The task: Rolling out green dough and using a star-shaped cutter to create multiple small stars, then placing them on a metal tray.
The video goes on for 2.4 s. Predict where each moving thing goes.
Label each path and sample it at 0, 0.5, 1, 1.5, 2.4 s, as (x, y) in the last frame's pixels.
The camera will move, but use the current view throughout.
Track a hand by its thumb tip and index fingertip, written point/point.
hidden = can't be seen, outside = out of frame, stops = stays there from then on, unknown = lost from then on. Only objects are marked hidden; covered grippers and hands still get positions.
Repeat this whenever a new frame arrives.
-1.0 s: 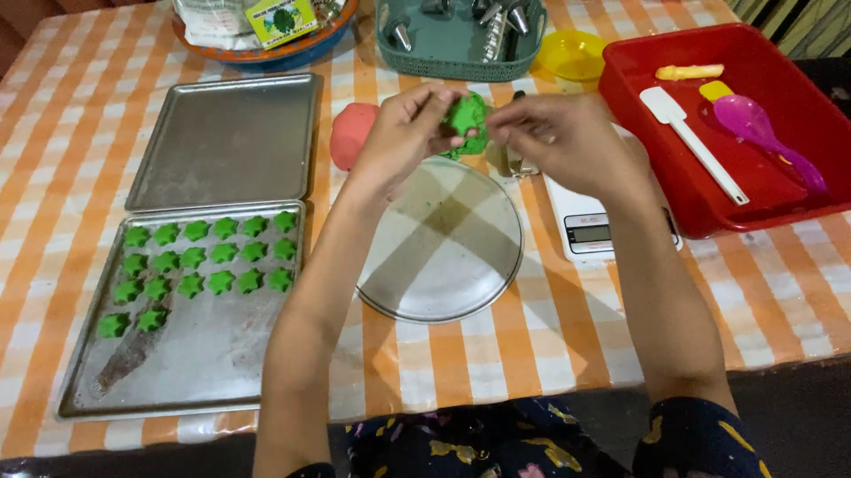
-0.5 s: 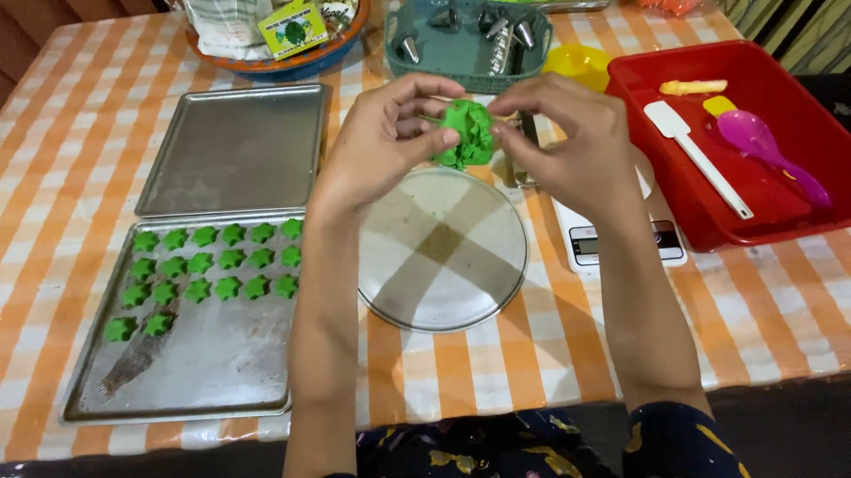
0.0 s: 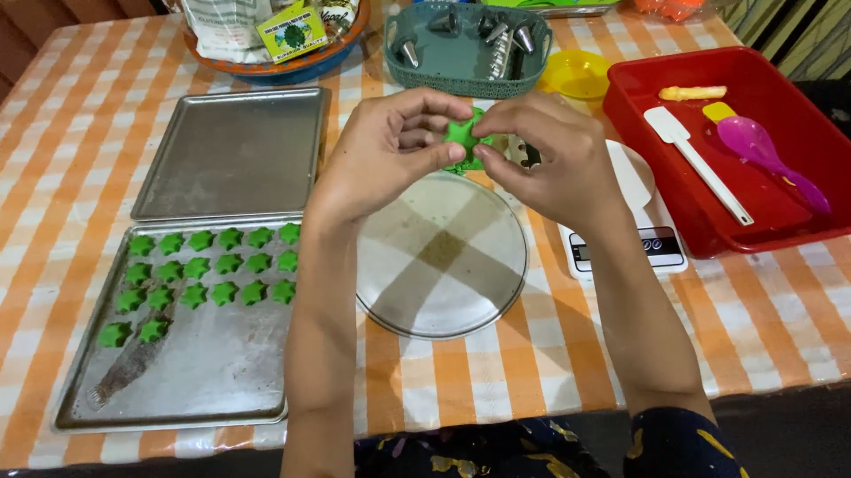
left hand: (467, 150)/(471, 118) (458, 133)/(467, 99) (463, 129)/(464, 115) (453, 121)/(460, 93) (466, 129)/(475, 103)
right hand: (474, 143)/(473, 132) (482, 139)/(488, 121) (467, 140)/(471, 131) (474, 137)/(481, 126) (473, 132)/(481, 119)

